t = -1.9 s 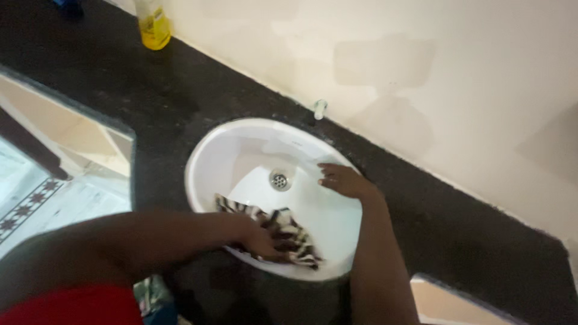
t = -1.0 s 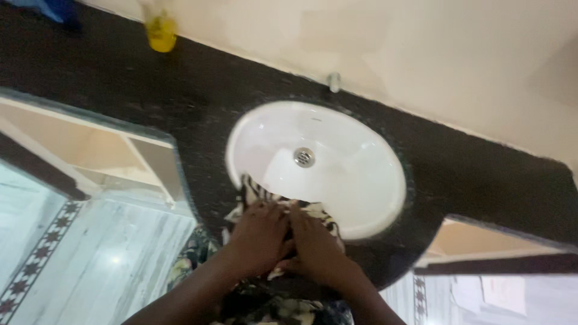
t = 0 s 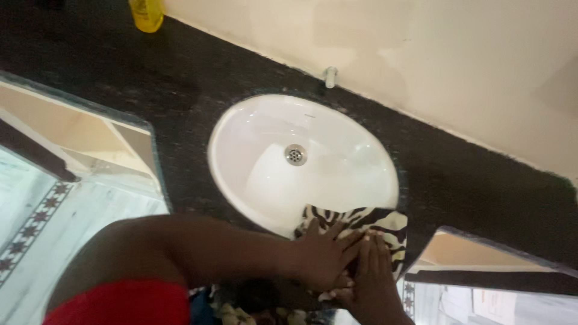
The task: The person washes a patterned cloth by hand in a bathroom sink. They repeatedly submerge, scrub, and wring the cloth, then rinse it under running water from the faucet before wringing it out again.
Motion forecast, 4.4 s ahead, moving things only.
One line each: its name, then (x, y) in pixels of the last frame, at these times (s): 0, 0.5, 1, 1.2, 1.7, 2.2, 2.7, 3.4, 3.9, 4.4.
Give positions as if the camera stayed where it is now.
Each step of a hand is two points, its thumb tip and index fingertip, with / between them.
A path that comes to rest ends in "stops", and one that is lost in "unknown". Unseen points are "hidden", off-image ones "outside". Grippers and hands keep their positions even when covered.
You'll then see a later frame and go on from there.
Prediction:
zebra-striped cloth: (350, 249) (215, 205) (191, 149) (199, 183) (261, 251) (291, 262) (378, 221) (354, 141) (290, 141) (305, 118)
left hand: (354, 286)/(365, 241) (220, 233)/(225, 202) (208, 182)/(215, 158) (216, 219)/(221, 182) (266, 268)/(269, 221) (293, 292)/(294, 236) (383, 246)/(397, 208) (341, 154)/(355, 137) (263, 150)/(291, 141) (274, 142)/(303, 127)
right hand: (331, 282)/(366, 236) (200, 248)/(233, 192) (183, 196)/(220, 150) (201, 235)/(234, 181) (276, 313)/(301, 235) (278, 303)/(304, 233) (373, 235)/(404, 200) (348, 169)/(357, 124) (294, 168)/(295, 136) (305, 159)/(312, 125)

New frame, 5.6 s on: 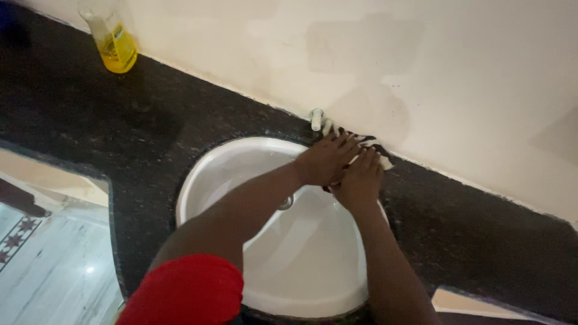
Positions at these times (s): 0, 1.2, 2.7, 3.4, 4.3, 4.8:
zebra-striped cloth: (350, 157) (270, 151) (310, 159) (295, 148) (384, 246) (338, 175)
left hand: (348, 175)/(359, 146) (271, 123)/(276, 115) (279, 122)/(277, 118) (280, 135)/(278, 126) (273, 179)/(303, 155) (293, 171)/(311, 149)
right hand: (332, 182)/(363, 150) (248, 162)/(256, 136) (290, 166)/(287, 143) (271, 170)/(265, 142) (364, 256)/(363, 217) (320, 186)/(310, 157)

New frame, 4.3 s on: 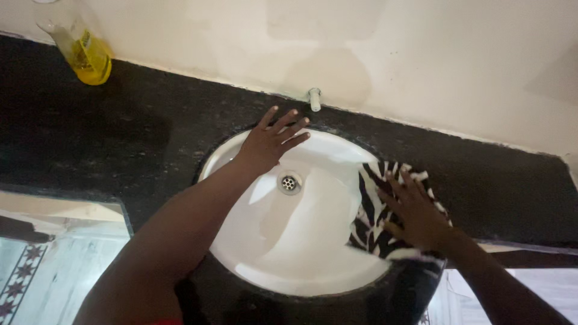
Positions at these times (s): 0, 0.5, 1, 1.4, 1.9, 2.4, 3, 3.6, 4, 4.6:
zebra-striped cloth: (399, 210) (343, 149) (334, 150) (348, 149) (318, 129) (246, 137) (360, 155) (371, 164) (288, 163) (291, 241)
left hand: (279, 164)/(306, 135) (298, 153)/(314, 127) (313, 182)/(332, 148) (356, 159)/(367, 118) (317, 138)/(333, 109) (249, 136)/(243, 103) (362, 151)/(371, 127) (368, 174)/(384, 139) (279, 177)/(295, 149) (295, 273)/(284, 244)
right hand: (381, 224)/(374, 187) (327, 164)/(313, 136) (336, 144)/(327, 121) (352, 173)/(350, 133) (313, 145)/(321, 116) (250, 149)/(255, 111) (361, 177)/(375, 134) (371, 188)/(383, 150) (317, 191)/(309, 161) (322, 273)/(321, 255)

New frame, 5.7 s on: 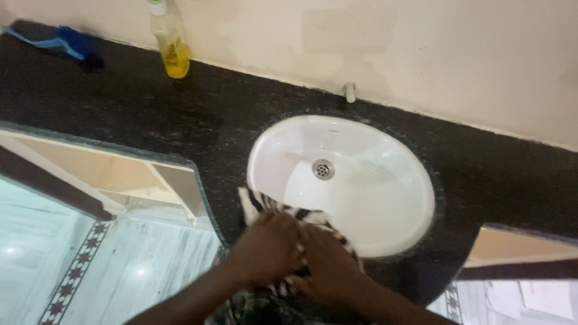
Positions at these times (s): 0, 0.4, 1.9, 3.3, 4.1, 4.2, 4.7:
zebra-striped cloth: (298, 242) (284, 241) (385, 148) (373, 202) (325, 209) (341, 209) (340, 186)
left hand: (301, 261)/(289, 237) (292, 256)/(287, 223) (373, 170)/(385, 149) (376, 226)/(387, 211) (343, 235)/(337, 221) (359, 238)/(354, 221) (349, 220)/(354, 196)
right hand: (289, 278)/(301, 224) (284, 277)/(297, 226) (378, 182)/(384, 140) (368, 176)/(357, 158) (356, 177)/(348, 159) (357, 178)/(348, 158) (365, 191)/(352, 181)

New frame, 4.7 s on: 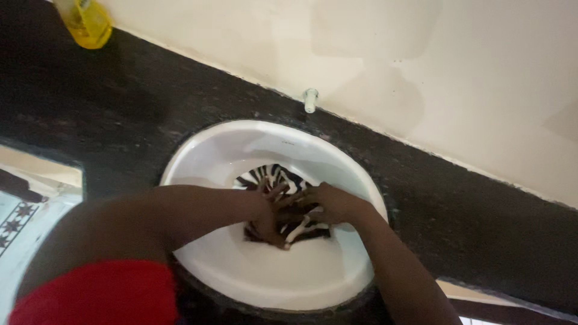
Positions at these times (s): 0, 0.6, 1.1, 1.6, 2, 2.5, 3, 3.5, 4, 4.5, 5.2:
zebra-striped cloth: (284, 206) (251, 225) (253, 224) (229, 208) (270, 217) (246, 253) (190, 202) (229, 299) (196, 275) (191, 168) (211, 276)
left hand: (286, 251)/(300, 218) (242, 216)/(244, 203) (239, 209)/(244, 202) (232, 192)/(240, 188) (285, 214)/(291, 184) (266, 269)/(264, 248) (225, 217)/(220, 202) outside/(288, 286) (184, 266)/(182, 251) (216, 174)/(215, 172) (228, 285)/(254, 264)
right hand: (311, 216)/(300, 200) (271, 237)/(264, 197) (246, 235)/(246, 193) (210, 231)/(211, 209) (268, 226)/(269, 210) (226, 265)/(229, 259) (171, 213)/(177, 204) outside/(240, 291) (189, 293)/(207, 249) (173, 190)/(174, 177) (217, 311)/(230, 286)

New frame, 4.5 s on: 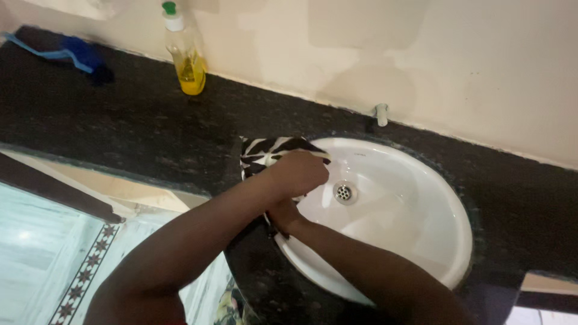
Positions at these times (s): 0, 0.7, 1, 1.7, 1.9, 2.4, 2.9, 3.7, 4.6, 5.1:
zebra-striped cloth: (278, 179) (317, 271) (368, 281) (385, 205) (370, 210) (389, 242) (373, 221) (371, 219) (378, 227) (379, 214)
left hand: (306, 181)/(304, 180) (332, 279)/(349, 261) (399, 282)/(403, 261) (398, 215)/(407, 190) (372, 216)/(384, 196) (393, 261)/(395, 242) (386, 238)/(386, 218) (384, 248)/(389, 209) (384, 266)/(387, 228) (382, 241)/(391, 213)
right hand: (260, 200)/(258, 188) (336, 300)/(335, 281) outside/(403, 286) (396, 237)/(396, 203) (386, 241)/(382, 213) (400, 252)/(403, 244) (398, 244)/(397, 234) (397, 225)/(389, 218) (396, 211)/(384, 188) (395, 218)/(385, 191)

